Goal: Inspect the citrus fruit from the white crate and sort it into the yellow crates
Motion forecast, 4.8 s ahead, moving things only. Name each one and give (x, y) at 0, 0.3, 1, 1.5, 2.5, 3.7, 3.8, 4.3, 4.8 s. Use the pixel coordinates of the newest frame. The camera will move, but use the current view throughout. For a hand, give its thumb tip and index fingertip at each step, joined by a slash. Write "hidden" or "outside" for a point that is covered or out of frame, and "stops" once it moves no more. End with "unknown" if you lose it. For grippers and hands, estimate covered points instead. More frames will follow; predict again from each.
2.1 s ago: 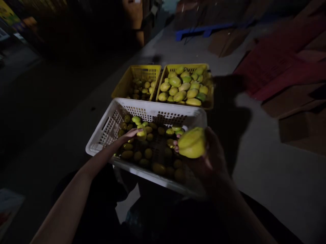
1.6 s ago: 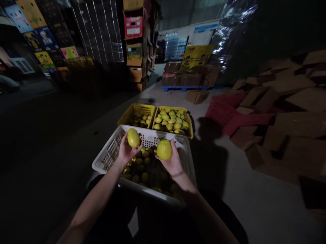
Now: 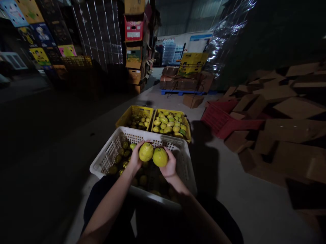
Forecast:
yellow-green plump lemon: (160, 157) (160, 157) (159, 152) (159, 152) (165, 150) (164, 154) (165, 154) (163, 154) (162, 154)
left hand: (145, 141)/(147, 142) (144, 141)/(148, 140) (142, 142)/(145, 138) (142, 143)/(146, 141) (141, 140)/(147, 139) stops
right hand: (163, 146)/(162, 146) (164, 145)/(161, 145) (162, 144)/(160, 144) (163, 145)/(160, 145) (168, 142)/(165, 143) (168, 147)/(167, 147) (170, 148)/(168, 148) unknown

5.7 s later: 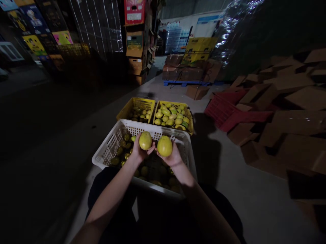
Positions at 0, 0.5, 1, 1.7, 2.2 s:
yellow-green oblong lemon: (145, 141) (146, 142) (147, 151) (160, 145) (160, 144)
yellow-green plump lemon: (165, 146) (163, 142) (154, 138) (146, 143) (145, 140)
right hand: (170, 139)/(162, 139) (169, 135)/(163, 134) (143, 157)/(148, 140) (163, 139)/(161, 138) (165, 138)/(159, 136)

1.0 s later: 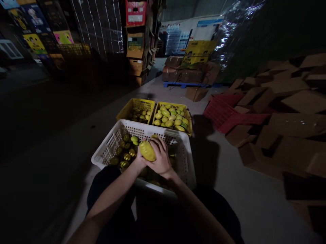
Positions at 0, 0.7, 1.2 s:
yellow-green oblong lemon: (147, 150) (160, 145) (159, 144)
yellow-green plump lemon: (154, 138) (145, 143) (145, 140)
right hand: (143, 156)/(148, 140) (162, 139)/(160, 138) (164, 138)/(159, 136)

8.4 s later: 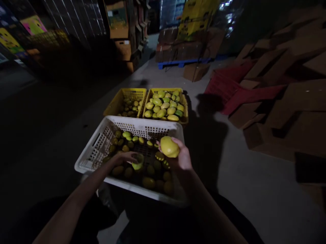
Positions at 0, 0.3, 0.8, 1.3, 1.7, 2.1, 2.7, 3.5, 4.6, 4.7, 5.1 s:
green lemon: (137, 161) (122, 143) (122, 148) (129, 139) (128, 138) (122, 136) (125, 137) (127, 138) (129, 155) (129, 156) (134, 152)
bright yellow lemon: (169, 146) (157, 151) (153, 152) (145, 146) (145, 146) (146, 144) (151, 146) (152, 142) (134, 137) (133, 136) (128, 134)
left hand: (137, 154)/(139, 153) (115, 143)/(125, 141) (113, 135)/(122, 129) (120, 127)/(127, 125) (119, 127)/(125, 122) (113, 128)/(118, 125) (119, 129)/(125, 126) (121, 130)/(129, 127) (131, 136)/(131, 139) (131, 138)/(129, 138) (122, 130)/(129, 128)
right hand: (171, 137)/(170, 138) (162, 138)/(158, 140) (159, 138)/(154, 138) (155, 135)/(150, 133) (155, 132)/(148, 132) (153, 135)/(146, 134) (153, 136)/(150, 135) (158, 137)/(155, 133) (127, 159)/(125, 142) (121, 167)/(121, 145) (126, 159)/(138, 141)

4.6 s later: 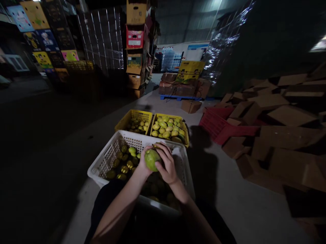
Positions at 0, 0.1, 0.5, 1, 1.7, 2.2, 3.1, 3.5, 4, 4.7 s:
green lemon: (152, 160) (152, 161) (158, 158) (166, 153) (164, 152) (165, 157) (168, 154) (168, 153) (169, 154) (165, 155)
bright yellow lemon: (157, 146) (157, 145) (150, 144) (146, 144) (145, 148) (146, 150) (146, 146) stops
left hand: (151, 147)/(153, 148) (151, 148)/(152, 147) (146, 140)/(151, 140) (141, 139)/(148, 137) (142, 139)/(148, 137) (143, 140)/(149, 140) (143, 141)/(149, 137) (141, 140)/(145, 134) (141, 140)/(144, 137) (144, 142)/(150, 138)
right hand: (154, 161)/(152, 149) (148, 168)/(149, 150) (151, 162)/(162, 149) (172, 145)/(166, 146) (171, 143)/(164, 146) (172, 145)/(163, 150) (172, 145)/(166, 147) (174, 146)/(167, 146) (172, 146)/(169, 147) (170, 146)/(162, 148)

